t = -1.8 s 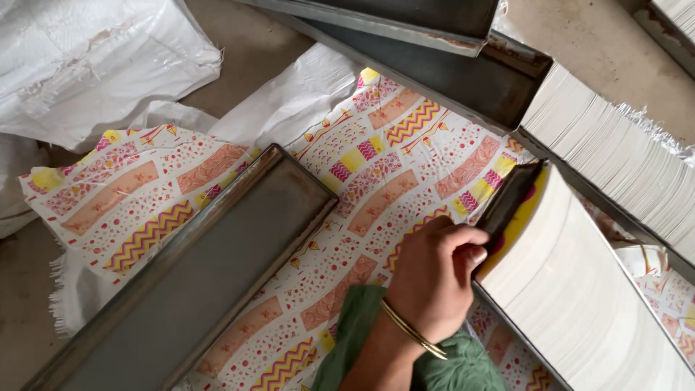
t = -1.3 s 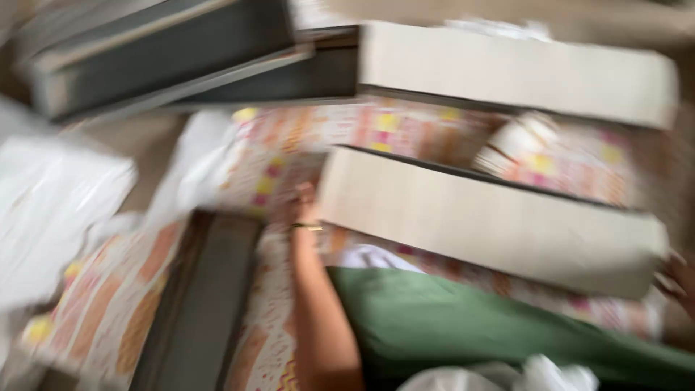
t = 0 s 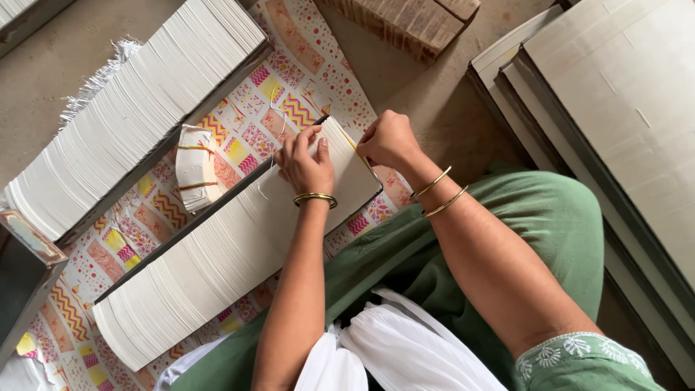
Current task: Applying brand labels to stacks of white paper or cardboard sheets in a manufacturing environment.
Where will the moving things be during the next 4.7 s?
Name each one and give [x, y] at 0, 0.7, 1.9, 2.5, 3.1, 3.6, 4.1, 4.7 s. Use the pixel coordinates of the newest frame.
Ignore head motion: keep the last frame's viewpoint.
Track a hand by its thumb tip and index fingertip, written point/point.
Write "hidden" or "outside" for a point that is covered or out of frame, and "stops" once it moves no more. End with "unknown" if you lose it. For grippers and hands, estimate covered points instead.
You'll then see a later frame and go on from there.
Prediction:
small bunch of yellow and pink printed paper labels: [350, 142] [347, 135] [358, 142] [356, 137] [406, 135] outside outside outside
left hand: [325, 141]/[318, 130] [344, 141]/[308, 100] [344, 146]/[294, 99] [350, 141]/[298, 103] [339, 145]/[297, 112] [345, 371]/[338, 349] outside outside
right hand: [360, 150]/[363, 149] [357, 148]/[365, 146] [361, 146]/[380, 140] [366, 143]/[374, 134] [420, 137]/[419, 132] outside outside outside

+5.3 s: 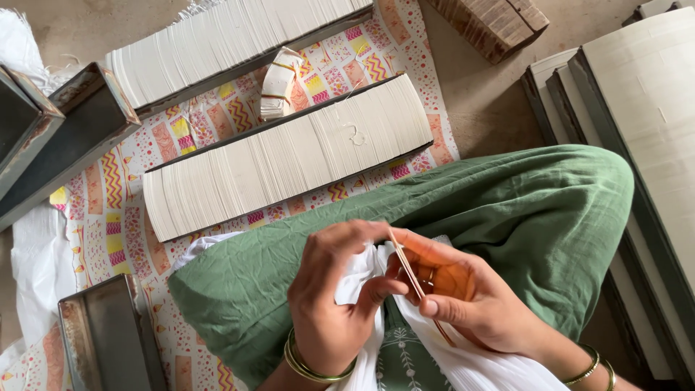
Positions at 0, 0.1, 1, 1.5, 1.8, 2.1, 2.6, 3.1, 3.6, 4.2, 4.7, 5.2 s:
small bunch of yellow and pink printed paper labels: [419, 289] [420, 281] [421, 256] [414, 256] [416, 258] [416, 256] [417, 250] [414, 249] [419, 247] [414, 246] [412, 243] [386, 231]
left hand: [409, 275]/[374, 224] [407, 282]/[366, 210] [408, 280]/[370, 201] [425, 285]/[388, 211] [390, 272]/[359, 206] [410, 279]/[399, 244] [419, 288]/[395, 226] [413, 281]/[395, 236] [398, 271]/[391, 223] [417, 283]/[390, 218] [386, 268]/[396, 234] [381, 251]/[378, 223]
right hand: [426, 305]/[391, 236] [418, 289]/[395, 224] [440, 251]/[409, 201] [442, 256]/[408, 208] [443, 253]/[411, 209] [447, 248]/[414, 196] [450, 244]/[420, 199] [442, 240]/[415, 193] [452, 236]/[418, 200] [452, 237]/[420, 205] [444, 236]/[411, 203] [468, 232]/[484, 245]

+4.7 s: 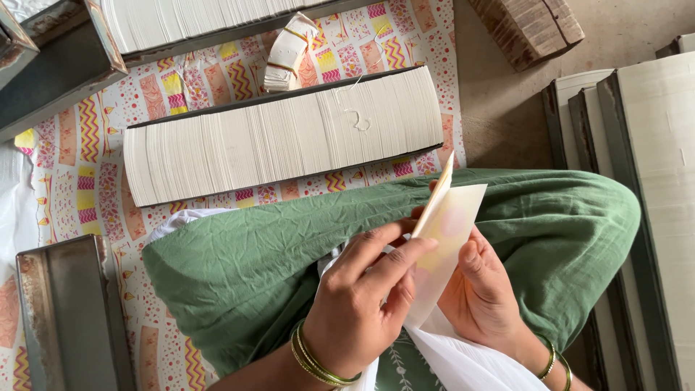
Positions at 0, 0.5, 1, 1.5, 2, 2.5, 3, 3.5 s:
small bunch of yellow and pink printed paper labels: [437, 248] [412, 230] [405, 217] [493, 218] [602, 38] [482, 68] [457, 82] [455, 83]
left hand: [407, 269]/[428, 236] [405, 250]/[405, 220] [396, 247]/[388, 217] [493, 274]/[510, 182] [435, 92]/[436, 56] [452, 103]/[430, 48] [440, 104]/[420, 40] [437, 101]/[411, 38]
right hand: [472, 246]/[435, 204] [500, 247]/[515, 262] [427, 270]/[409, 269] [488, 207]/[468, 189] [571, 37]/[577, 22] [464, 84]/[479, 69] [437, 112]/[451, 99] [434, 112]/[443, 96]

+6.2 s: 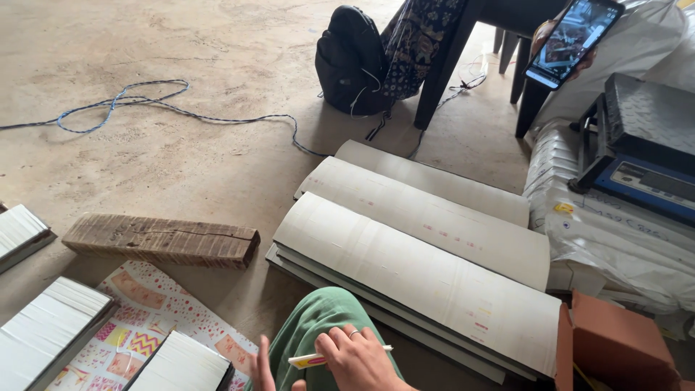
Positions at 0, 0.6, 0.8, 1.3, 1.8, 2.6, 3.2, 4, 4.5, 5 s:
small bunch of yellow and pink printed paper labels: [337, 355] [338, 359] [329, 356] [322, 354] [300, 356] [212, 320] [211, 326] [213, 324] [210, 318] [210, 326]
left hand: outside/[286, 364] [306, 377]/[315, 357] [294, 369]/[303, 357] [284, 370]/[278, 336] [278, 356]/[284, 349] [194, 319]/[155, 301] [200, 317]/[132, 313] [201, 317]/[134, 310] [203, 318]/[141, 306] [201, 323]/[134, 312]
right hand: [328, 361]/[326, 350] [363, 355]/[356, 347] [376, 354]/[351, 343] [351, 355]/[332, 339] [310, 358]/[300, 346] [205, 310]/[212, 303] [203, 316]/[209, 311] [204, 318]/[210, 311] [218, 337]/[219, 340] [229, 330]/[224, 328]

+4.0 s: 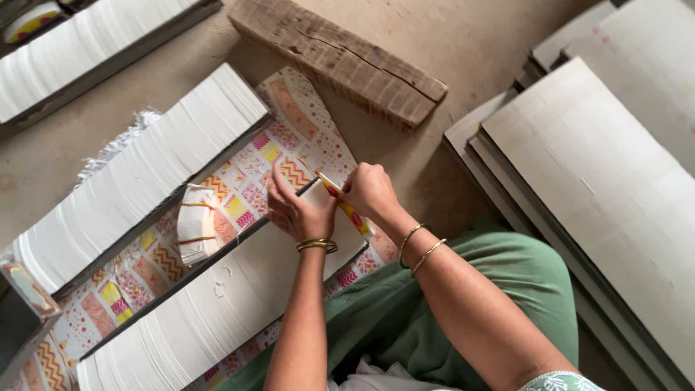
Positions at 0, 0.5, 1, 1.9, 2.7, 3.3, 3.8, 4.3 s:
small bunch of yellow and pink printed paper labels: [346, 206] [346, 199] [343, 206] [341, 214] [450, 268] [475, 357] [478, 376] [391, 255]
left hand: [337, 194]/[272, 167] [337, 194]/[280, 162] [334, 198]/[273, 167] [332, 204]/[269, 178] [324, 208]/[293, 187] [428, 379]/[438, 305] [461, 355]/[459, 349] [363, 226]/[355, 210]
right hand: [339, 196]/[347, 189] [350, 225]/[350, 227] [361, 219]/[356, 213] [355, 232]/[357, 231] [475, 284]/[479, 259] [497, 383]/[491, 350] outside/[498, 386] [387, 246]/[390, 232]

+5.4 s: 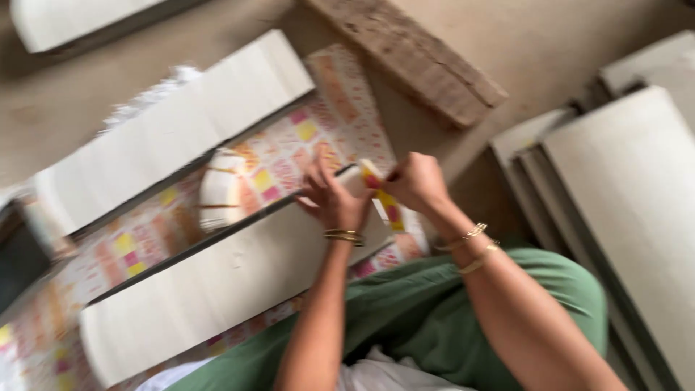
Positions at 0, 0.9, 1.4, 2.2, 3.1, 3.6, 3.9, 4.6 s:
small bunch of yellow and pink printed paper labels: [383, 195] [379, 197] [381, 199] [382, 200] [385, 206] [383, 216] stops
left hand: [384, 182]/[315, 151] [376, 197]/[312, 152] [375, 198]/[313, 154] [376, 195]/[314, 154] [374, 191]/[313, 154] [374, 198]/[310, 160] stops
right hand: [372, 184]/[387, 180] [389, 213]/[394, 205] [386, 215]/[392, 210] [394, 231]/[401, 230] [373, 182]/[380, 179] [393, 229]/[398, 228] [394, 227]/[396, 226] [394, 232]/[398, 233]

